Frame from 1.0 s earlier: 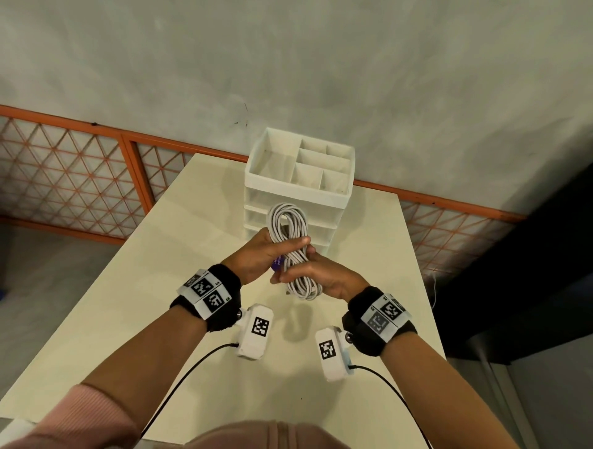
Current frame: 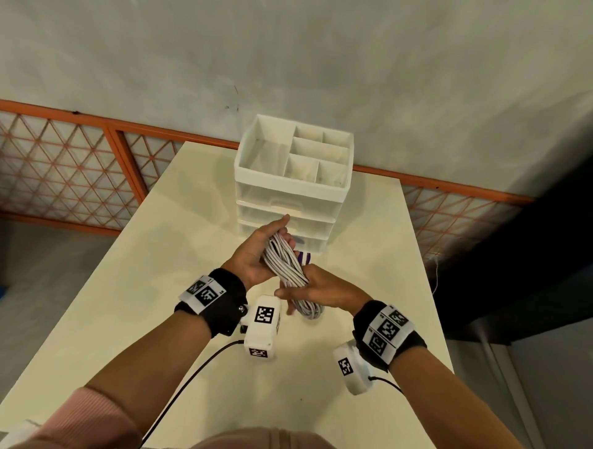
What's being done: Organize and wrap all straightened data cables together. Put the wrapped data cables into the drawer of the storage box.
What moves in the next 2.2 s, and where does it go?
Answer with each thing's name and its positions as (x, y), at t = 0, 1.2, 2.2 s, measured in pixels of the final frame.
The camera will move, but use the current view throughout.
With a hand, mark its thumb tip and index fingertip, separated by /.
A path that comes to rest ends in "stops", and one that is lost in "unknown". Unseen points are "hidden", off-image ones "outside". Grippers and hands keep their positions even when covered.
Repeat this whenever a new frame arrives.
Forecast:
coiled white data cable bundle: (290, 272) (305, 231) (284, 230)
left hand: (289, 215)/(279, 234) (265, 232)/(281, 245) (259, 238)/(280, 247)
right hand: (276, 292)/(283, 294) (296, 245)/(301, 248) (277, 242)/(290, 245)

